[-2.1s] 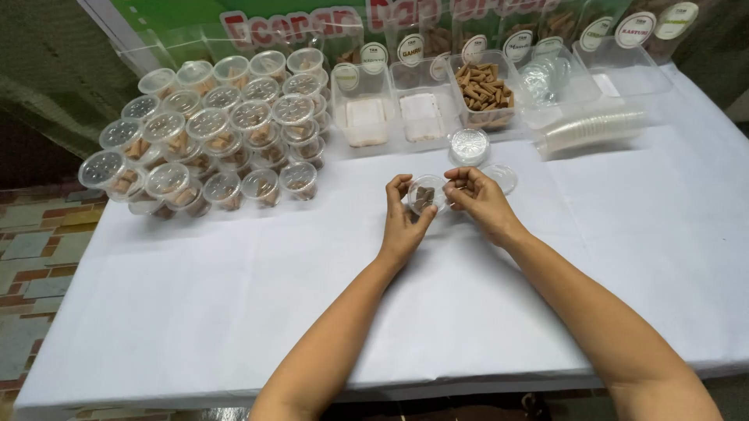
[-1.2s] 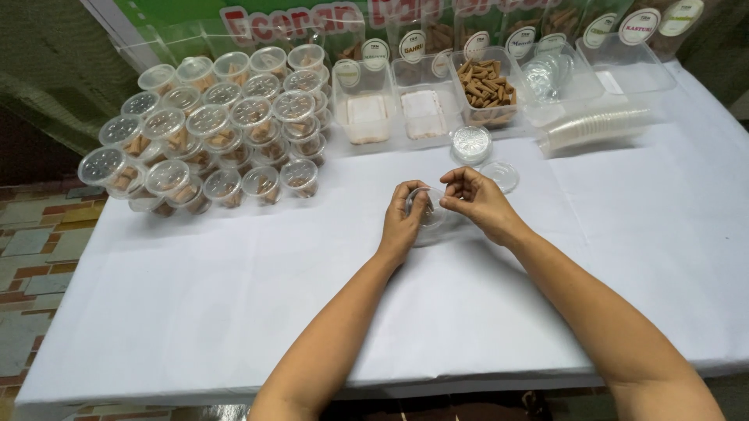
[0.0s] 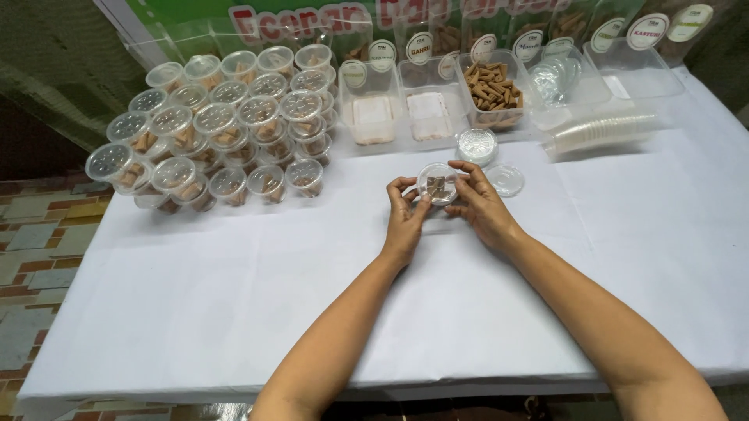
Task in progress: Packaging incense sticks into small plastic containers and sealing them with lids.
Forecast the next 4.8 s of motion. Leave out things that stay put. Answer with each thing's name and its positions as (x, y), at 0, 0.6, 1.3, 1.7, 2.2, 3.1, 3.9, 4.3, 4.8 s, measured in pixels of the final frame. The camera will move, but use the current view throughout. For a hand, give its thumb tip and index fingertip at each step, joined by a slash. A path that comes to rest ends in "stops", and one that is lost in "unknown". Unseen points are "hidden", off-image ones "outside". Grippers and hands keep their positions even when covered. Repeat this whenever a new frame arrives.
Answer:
clear plastic cup with incense cones: (435, 191) (429, 196) (426, 209) (428, 209) (432, 209) (444, 209) (440, 216) (440, 213) (446, 213)
clear round plastic lid: (437, 182) (429, 188) (426, 203) (428, 202) (432, 204) (444, 202) (440, 210) (440, 207) (446, 205)
left hand: (427, 195)/(412, 182) (416, 193)/(408, 177) (408, 185)/(423, 180) (409, 190)/(417, 185) (415, 191)/(422, 185) (434, 203)/(430, 188) (424, 196)/(428, 180) (426, 199)/(433, 188) (435, 203)/(432, 193)
right hand: (456, 179)/(451, 162) (442, 194)/(437, 165) (430, 211)/(423, 178) (444, 195)/(433, 177) (446, 191)/(441, 184) (452, 187)/(451, 183) (441, 194)/(444, 191) (447, 191)/(448, 185) (451, 188)/(453, 185)

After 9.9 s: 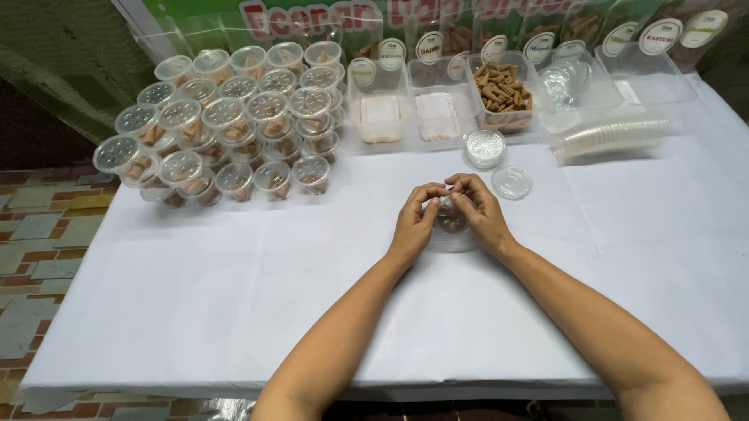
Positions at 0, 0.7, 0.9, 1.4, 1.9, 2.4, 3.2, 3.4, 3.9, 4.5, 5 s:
left hand: (437, 198)/(448, 193) (446, 208)/(438, 192) (437, 198)/(446, 193) (436, 197)/(447, 194) (436, 199)/(447, 195) (436, 198)/(446, 191) (445, 208)/(447, 195) (440, 201)/(442, 185) (443, 204)/(443, 189) (450, 209)/(440, 194) (448, 208)/(442, 194)
right hand: (453, 195)/(455, 195) (464, 187)/(463, 187) (453, 196)/(453, 193) (453, 196)/(454, 194) (451, 195)/(452, 194) (452, 195)/(453, 195) (459, 190)/(460, 190) (456, 192)/(456, 191) (455, 193)/(457, 193) (465, 186)/(465, 187) (466, 185)/(465, 187)

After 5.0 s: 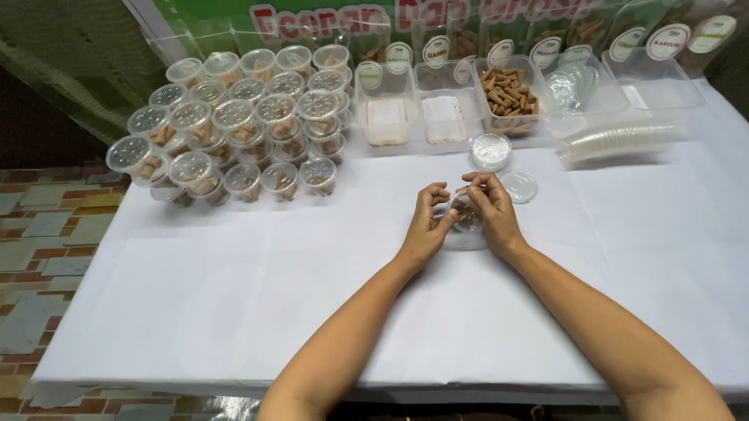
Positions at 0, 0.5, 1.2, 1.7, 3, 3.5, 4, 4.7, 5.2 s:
clear plastic cup with incense cones: (466, 216) (464, 215) (431, 197) (367, 197) (242, 175) (234, 175) stops
clear round plastic lid: (466, 209) (463, 208) (430, 188) (365, 189) (237, 164) (229, 165) stops
left hand: (453, 211)/(447, 197) (455, 211)/(450, 196) (412, 178)/(423, 168) (355, 192)/(333, 182) (224, 198)/(229, 180) (222, 198)/(225, 179) (222, 198)/(225, 181) (224, 201)/(220, 184) (271, 203)/(257, 182)
right hand: (471, 188)/(470, 190) (470, 190)/(469, 191) (434, 173)/(437, 172) (385, 181)/(382, 175) (262, 172)/(259, 147) (255, 173)/(253, 147) (257, 174)/(254, 150) (260, 178)/(257, 154) (383, 176)/(369, 174)

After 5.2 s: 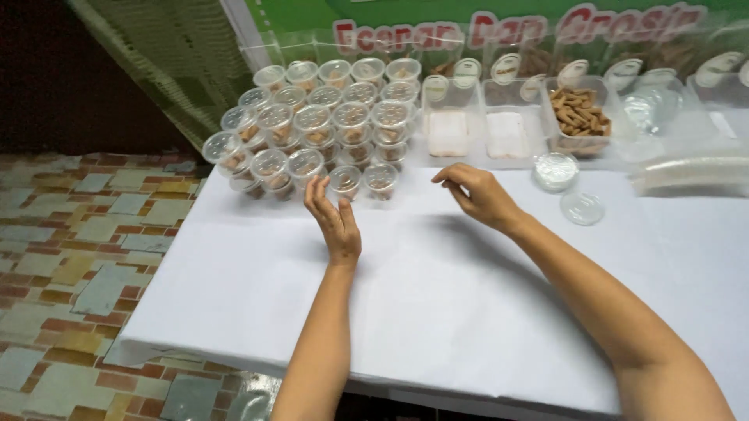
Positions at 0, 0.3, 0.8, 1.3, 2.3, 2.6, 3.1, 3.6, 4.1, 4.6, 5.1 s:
small clear plastic cup: hidden hidden hidden (652, 184) (520, 180) stops
brown incense cone: hidden hidden hidden hidden hidden (558, 118) (535, 151) (510, 180) (516, 185) stops
left hand: (341, 199)/(329, 179) (405, 217)/(404, 195) (609, 216)/(633, 184) (618, 197)/(657, 156) (525, 191)/(513, 160) (535, 192)/(513, 160) (531, 193)/(509, 161) (541, 198)/(517, 162) (536, 195)/(508, 163) stops
right hand: (448, 183)/(436, 180) (654, 152)/(631, 141) (688, 172)/(678, 157) (680, 172)/(678, 158) (570, 118)/(567, 116) (558, 120)/(563, 117) (535, 156)/(532, 153) (514, 188)/(511, 184) (572, 121)/(571, 124) (563, 124)/(561, 137) (566, 126)/(565, 142)

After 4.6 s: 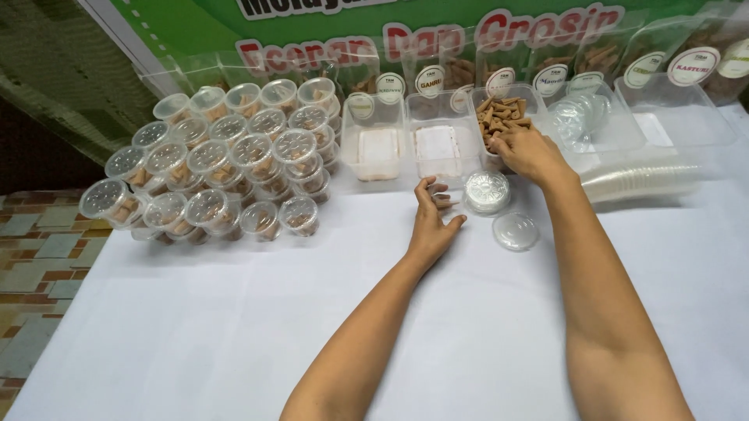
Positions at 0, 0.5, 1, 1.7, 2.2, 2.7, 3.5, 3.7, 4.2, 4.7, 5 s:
brown incense cone: hidden hidden (498, 137) (450, 188) hidden hidden hidden hidden hidden hidden hidden
brown incense cone: hidden hidden hidden hidden hidden hidden hidden hidden (496, 147) (446, 186) (447, 192)
right hand: (490, 136)/(492, 148) (494, 137)/(499, 152) (504, 138)/(505, 130) (466, 198)/(463, 199) (454, 192)/(457, 192) (510, 134)/(521, 143) (499, 141)/(502, 144) (491, 139)/(494, 145) (495, 161)/(490, 151) (456, 192)/(451, 187) (459, 203)/(457, 198)

